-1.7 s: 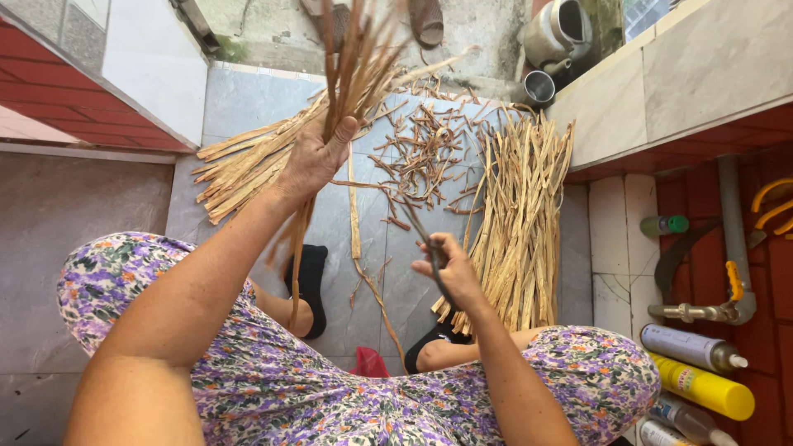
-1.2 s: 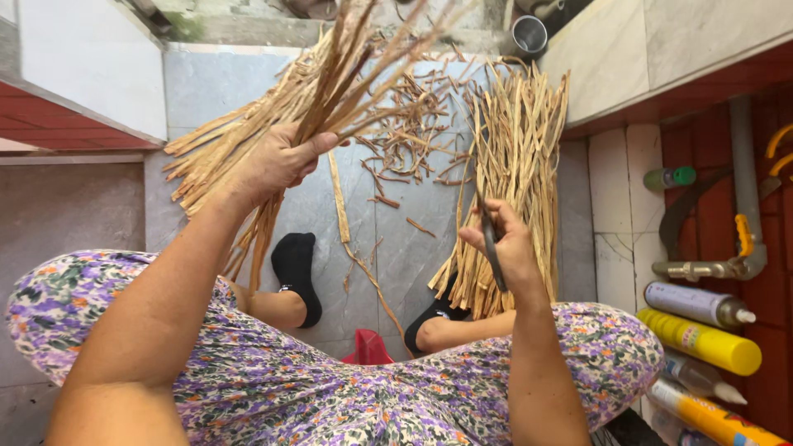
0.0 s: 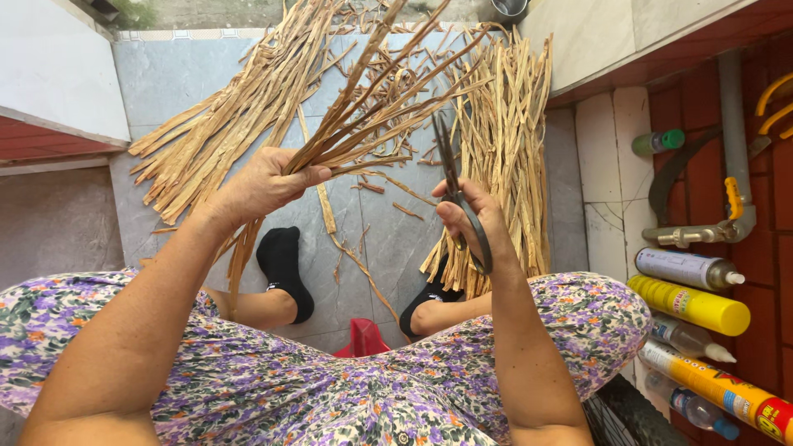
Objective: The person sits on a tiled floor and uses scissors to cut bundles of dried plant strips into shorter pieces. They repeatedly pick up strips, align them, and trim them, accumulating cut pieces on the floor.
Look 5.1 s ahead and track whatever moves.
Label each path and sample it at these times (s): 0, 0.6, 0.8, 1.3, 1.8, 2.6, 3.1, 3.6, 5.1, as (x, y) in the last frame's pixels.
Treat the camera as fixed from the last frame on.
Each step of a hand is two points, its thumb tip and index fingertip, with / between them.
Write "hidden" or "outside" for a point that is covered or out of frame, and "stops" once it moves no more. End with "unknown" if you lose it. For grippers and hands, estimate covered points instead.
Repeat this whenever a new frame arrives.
metal scissors: (455, 196) (451, 194) (454, 197) (475, 183) (489, 174) (450, 185) (443, 183) (459, 179) (474, 175)
bundle of dried plant strips: (304, 159) (304, 167) (304, 164) (292, 166) (266, 152) (264, 148) (309, 181) (319, 196) (304, 181)
left hand: (326, 174)/(326, 183) (331, 179)/(333, 181) (328, 178)/(331, 180) (318, 181)/(322, 185) (299, 157)/(294, 174) (295, 147)/(284, 175) (329, 179)/(325, 206) (342, 201)/(334, 217) (331, 185)/(333, 174)
right hand: (438, 204)/(437, 195) (430, 205)/(434, 197) (433, 206)/(439, 192) (456, 191)/(459, 181) (468, 183)/(466, 178) (426, 193)/(428, 189) (420, 192)/(428, 175) (432, 185)/(443, 176) (453, 174)/(456, 167)

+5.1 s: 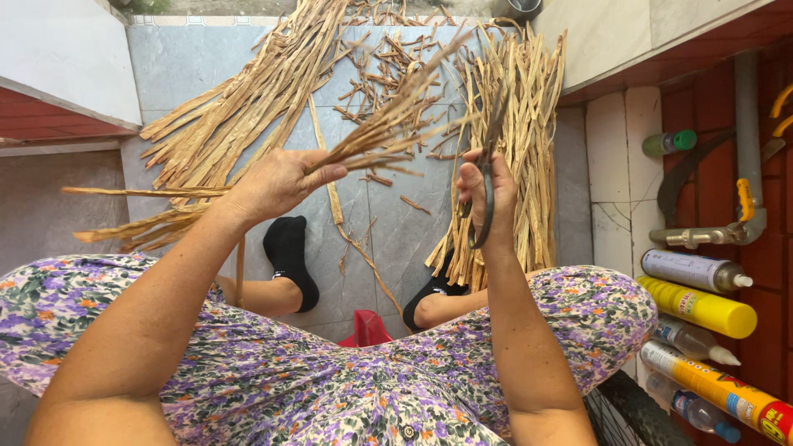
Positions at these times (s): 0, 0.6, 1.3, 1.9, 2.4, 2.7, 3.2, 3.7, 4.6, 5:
metal scissors: (486, 166) (422, 208) (571, 167) (534, 200) (583, 195) (613, 177) (590, 175) (521, 170) (387, 257) (409, 229)
bundle of dried plant strips: (316, 166) (393, 111) (570, 115) (531, 149) hidden hidden hidden hidden hidden hidden
bundle of dried plant strips: hidden hidden hidden (275, 139) (295, 141) (296, 137) (282, 92) (266, 103) (318, 126) (276, 138)
left hand: (343, 171)/(345, 161) (416, 73)/(431, 104) (273, 34)/(270, 44) (278, 176)/(240, 133) (285, 178)/(280, 167) (307, 158)/(316, 154) (312, 101)/(305, 85) (296, 118)/(290, 113) (300, 73)/(322, 79) (299, 104)/(313, 109)
right hand: (465, 165)/(468, 159) (387, 242)/(417, 163) (548, 170)/(584, 170) (512, 191)/(538, 199) (564, 180)/(585, 196) (604, 158)/(606, 164) (572, 166)/(571, 154) (503, 167)/(504, 157) (366, 274)/(374, 247) (384, 244)/(394, 219)

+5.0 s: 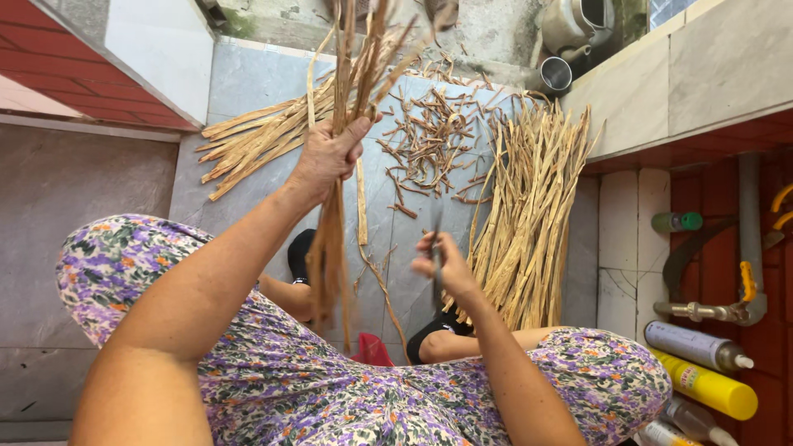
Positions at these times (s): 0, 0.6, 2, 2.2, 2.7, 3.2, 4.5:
metal scissors: (436, 254) (485, 228) (506, 224) (506, 221) (520, 209) (519, 214) (526, 215)
bundle of dried plant strips: (339, 149) (390, 184) (393, 192) (387, 187) (380, 190) (374, 180) (380, 199)
left hand: (370, 123)/(379, 130) (416, 191)/(410, 200) (411, 205)/(417, 198) (410, 200)/(414, 200) (400, 206)/(406, 205) (395, 195)/(391, 200) (398, 218)/(390, 226)
right hand: (412, 264)/(423, 242) (457, 233)/(474, 212) (479, 227)/(491, 219) (481, 227)/(492, 220) (503, 207)/(502, 204) (495, 217)/(501, 207) (508, 219)/(507, 203)

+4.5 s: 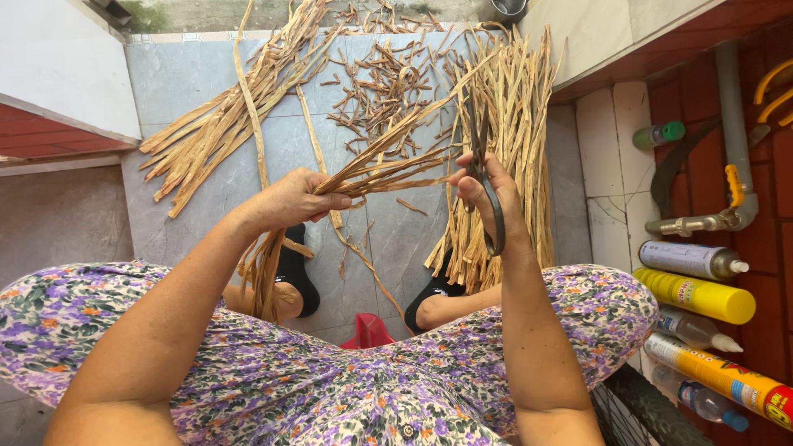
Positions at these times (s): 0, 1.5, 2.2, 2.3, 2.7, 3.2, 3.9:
metal scissors: (480, 171) (458, 165) (407, 189) (423, 190) (577, 138) (535, 198) (564, 176)
bundle of dried plant strips: (330, 186) (281, 162) (364, 109) (388, 113) (574, 105) (526, 150) hidden
left hand: (352, 202)/(347, 212) (306, 172)/(308, 178) (381, 73)/(399, 83) (390, 46)/(408, 60) (373, 28)/(377, 34) (264, 142)/(252, 139) (229, 149)/(185, 108)
right hand: (460, 180)/(460, 162) (447, 167)/(439, 168) (384, 239)/(392, 175) (381, 214)/(400, 175) (547, 142)/(585, 127) (510, 190)/(543, 193) (537, 172)/(573, 177)

